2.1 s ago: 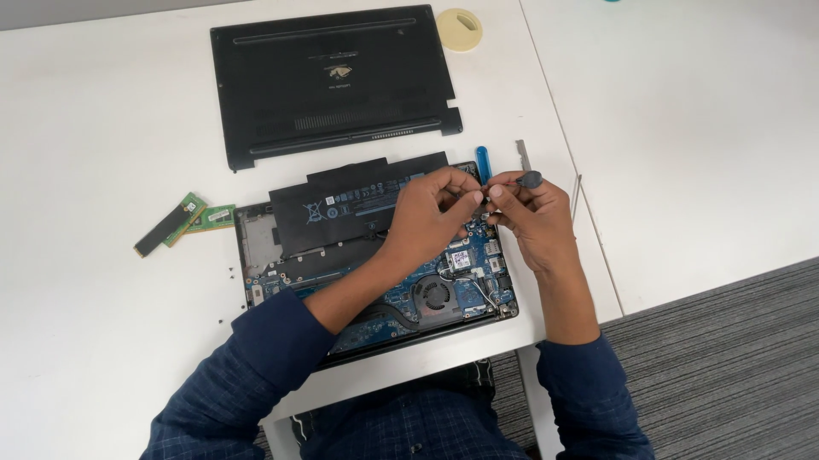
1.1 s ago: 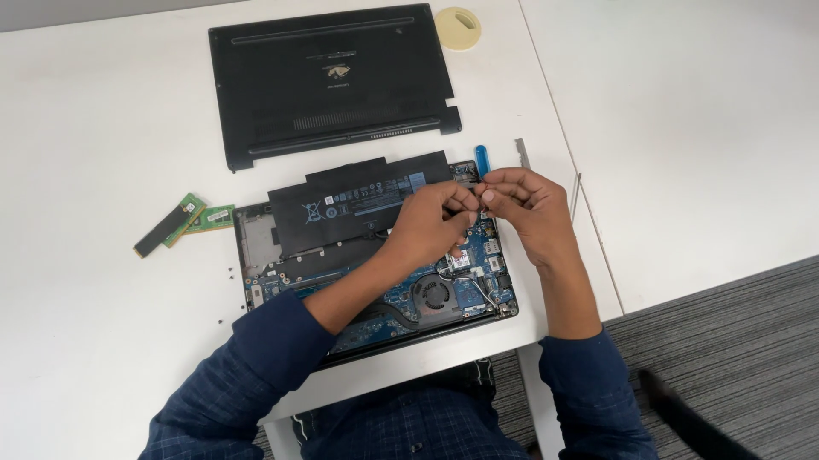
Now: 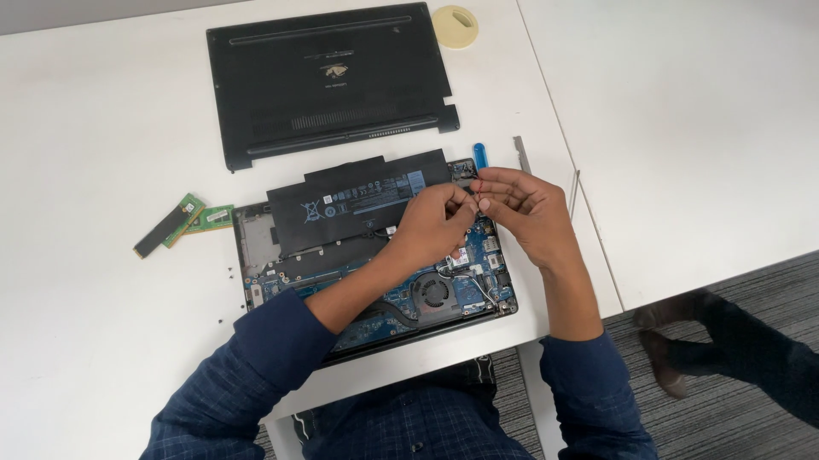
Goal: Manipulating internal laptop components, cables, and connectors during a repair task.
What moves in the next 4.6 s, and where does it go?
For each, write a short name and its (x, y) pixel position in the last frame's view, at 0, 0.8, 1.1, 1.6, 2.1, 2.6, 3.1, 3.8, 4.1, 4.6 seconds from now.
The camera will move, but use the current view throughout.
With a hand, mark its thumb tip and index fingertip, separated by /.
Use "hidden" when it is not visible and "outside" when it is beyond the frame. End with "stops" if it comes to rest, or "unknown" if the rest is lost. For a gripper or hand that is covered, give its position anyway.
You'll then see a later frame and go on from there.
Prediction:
black coin-cell battery with wire lead: (473, 187) (471, 187) (472, 190) (481, 197) (490, 204) (500, 212) (491, 207) (487, 210) (489, 208) (509, 222)
left hand: (476, 209)/(473, 215) (478, 211)/(469, 218) (477, 216)/(471, 219) (480, 214)/(491, 206) (470, 220)/(480, 211) (481, 204)/(482, 199) (480, 201)/(485, 199) stops
right hand: (480, 202)/(479, 174) (480, 205)/(481, 177) (482, 202)/(479, 179) (490, 205)/(486, 183) (490, 209)/(477, 197) (479, 214)/(483, 198) (484, 208)/(486, 205) stops

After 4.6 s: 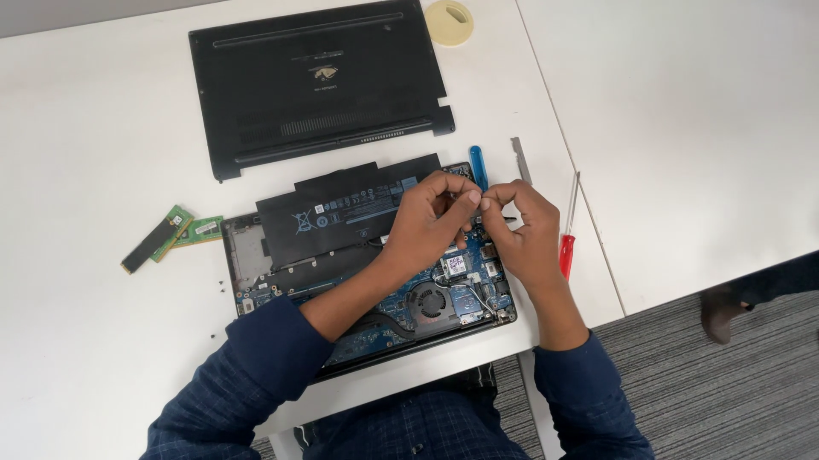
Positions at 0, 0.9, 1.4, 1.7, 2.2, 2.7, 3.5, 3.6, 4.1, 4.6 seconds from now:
black coin-cell battery with wire lead: (504, 216) (504, 216) (484, 205) (480, 203) (476, 214) (476, 218) stops
left hand: (478, 197)/(481, 198) (476, 201)/(479, 201) (479, 202)/(481, 202) (479, 207)/(479, 209) (465, 216)/(469, 213) (462, 219)/(468, 215) (462, 222)/(469, 215) (461, 222)/(470, 215) (461, 226)/(470, 217) (464, 233)/(467, 226)
right hand: (485, 200)/(487, 200) (482, 201)/(488, 201) (488, 199)/(487, 198) (484, 199)/(482, 195) (479, 219)/(479, 213) (484, 226)/(480, 216) stops

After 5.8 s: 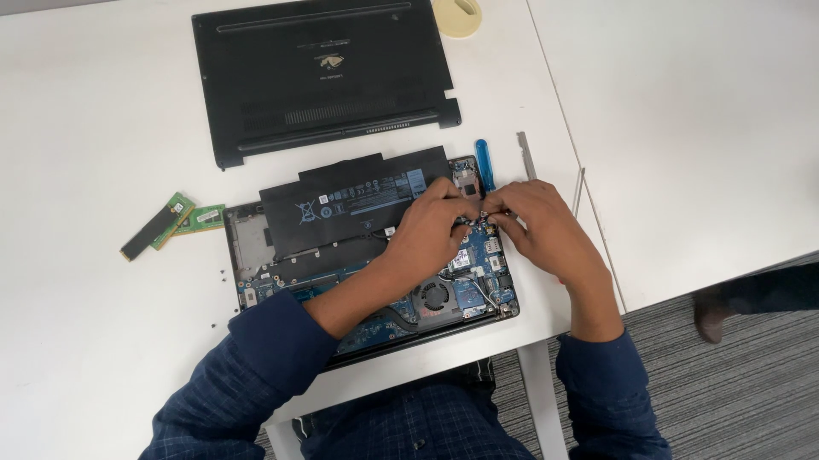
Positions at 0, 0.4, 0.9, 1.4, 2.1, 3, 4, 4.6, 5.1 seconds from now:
black coin-cell battery with wire lead: (485, 213) (487, 215) (487, 214) (489, 212) (494, 212) (517, 192) (495, 208) (499, 209) hidden
left hand: (466, 231)/(475, 219) (465, 233)/(478, 221) (467, 231)/(479, 222) (467, 227)/(480, 218) (466, 227)/(475, 215) (478, 219)/(479, 216) (478, 216)/(474, 202) (473, 221)/(458, 216) (470, 214)/(469, 213)
right hand: (490, 219)/(487, 208) (492, 221)/(493, 212) (492, 221)/(493, 211) (492, 219)/(489, 209) (490, 216)/(486, 207) (505, 196)/(508, 187) (491, 217)/(493, 210) stops

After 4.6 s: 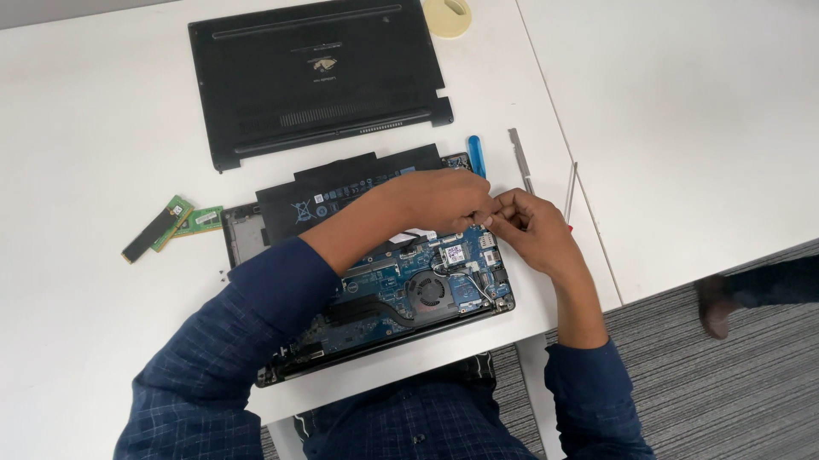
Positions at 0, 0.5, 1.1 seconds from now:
left hand: (469, 227)/(454, 222) (467, 220)/(466, 220) (473, 221)/(477, 210)

